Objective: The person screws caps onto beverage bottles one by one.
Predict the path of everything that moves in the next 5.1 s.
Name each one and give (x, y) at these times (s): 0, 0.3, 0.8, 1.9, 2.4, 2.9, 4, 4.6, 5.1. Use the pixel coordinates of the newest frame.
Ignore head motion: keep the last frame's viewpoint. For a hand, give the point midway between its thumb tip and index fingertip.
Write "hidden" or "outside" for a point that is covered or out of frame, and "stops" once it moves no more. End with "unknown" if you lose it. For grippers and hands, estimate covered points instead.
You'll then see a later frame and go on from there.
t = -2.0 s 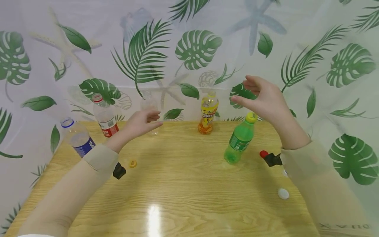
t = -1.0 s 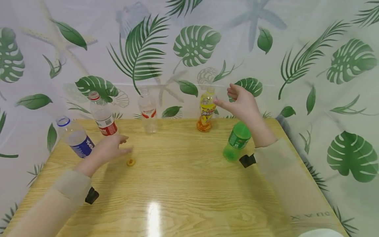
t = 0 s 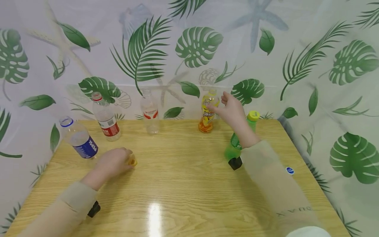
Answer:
yellow-labeled iced tea bottle: (208, 113) (208, 113) (208, 111) (208, 109) (208, 109) (208, 109) (199, 104) (191, 101) (189, 108)
right hand: (220, 100) (219, 105) (214, 109) (212, 108) (211, 107) (211, 108) (201, 103) (194, 102) (193, 110)

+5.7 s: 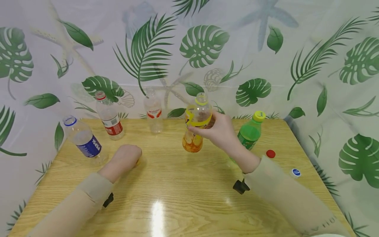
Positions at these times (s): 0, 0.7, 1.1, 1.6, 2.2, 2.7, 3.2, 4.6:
yellow-labeled iced tea bottle: (197, 124) (195, 140) (193, 147) (194, 153) (193, 157) stops
orange-yellow bottle cap: (137, 162) (137, 162) (136, 162) (137, 162) (137, 163) (136, 164) (136, 162) (139, 132)
left hand: (145, 156) (145, 156) (144, 156) (144, 156) (144, 156) (145, 156) (146, 158) (148, 134)
right hand: (199, 123) (198, 138) (196, 144) (196, 149) (197, 154) stops

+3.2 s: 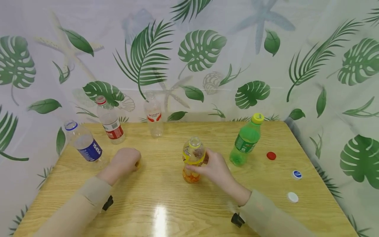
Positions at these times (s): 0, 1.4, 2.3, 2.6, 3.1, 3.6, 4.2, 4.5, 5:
orange-yellow bottle cap: (136, 165) (139, 135) (158, 121) (170, 121) (191, 133) hidden hidden hidden hidden
left hand: (146, 161) (148, 137) (162, 123) (172, 125) (188, 129) (194, 133) (194, 134) (194, 134) (196, 136)

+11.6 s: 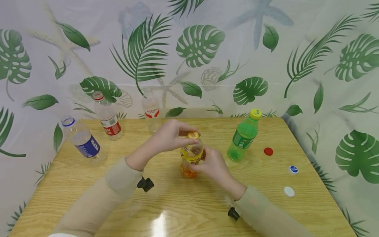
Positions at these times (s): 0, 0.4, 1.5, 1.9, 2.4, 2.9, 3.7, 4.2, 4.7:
left hand: (204, 137) (205, 136) (203, 140) (204, 139) (199, 138) (190, 143) (192, 154) (194, 154) (196, 153)

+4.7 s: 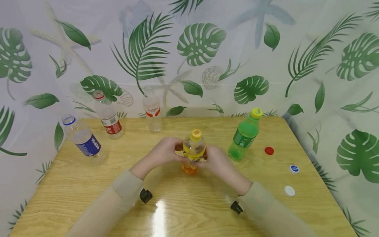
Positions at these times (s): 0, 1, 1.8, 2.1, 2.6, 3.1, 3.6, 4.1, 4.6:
yellow-labeled iced tea bottle: (193, 153) (206, 138) (213, 134) (215, 135) (216, 138) (219, 137) stops
orange-yellow bottle cap: (196, 134) (211, 116) (217, 112) (219, 114) (221, 117) (225, 117) stops
left hand: (196, 152) (208, 138) (214, 136) (216, 137) (218, 139) (221, 138) stops
right hand: (200, 156) (212, 141) (219, 138) (220, 139) (221, 143) (223, 143) stops

